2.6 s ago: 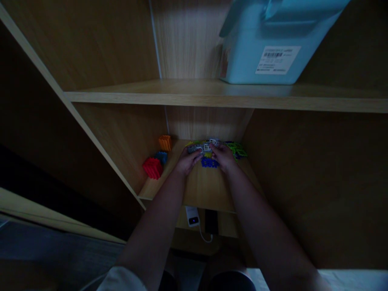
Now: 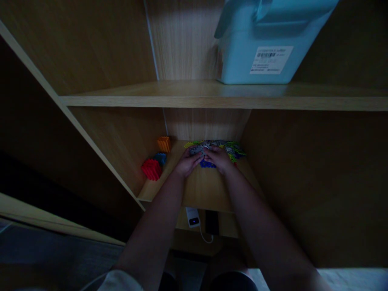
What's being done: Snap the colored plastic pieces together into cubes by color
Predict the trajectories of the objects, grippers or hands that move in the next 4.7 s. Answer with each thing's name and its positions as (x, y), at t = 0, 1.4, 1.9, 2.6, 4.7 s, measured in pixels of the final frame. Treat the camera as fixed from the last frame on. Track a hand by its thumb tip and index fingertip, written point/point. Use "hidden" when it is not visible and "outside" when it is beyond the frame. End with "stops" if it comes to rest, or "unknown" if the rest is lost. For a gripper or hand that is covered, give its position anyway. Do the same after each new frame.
right hand: (201, 148)/(204, 151) (203, 147)/(205, 149) (204, 146)/(206, 150) (201, 151)/(202, 149) (150, 183)/(146, 169)

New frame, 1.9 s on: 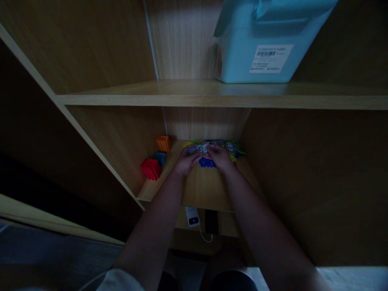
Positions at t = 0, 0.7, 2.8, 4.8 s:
red snap-together plastic cube: (151, 169) (151, 169) (150, 171) (200, 143)
right hand: (204, 146)/(206, 149) (200, 150)/(202, 148) (150, 183)/(145, 168) (192, 150)/(206, 135)

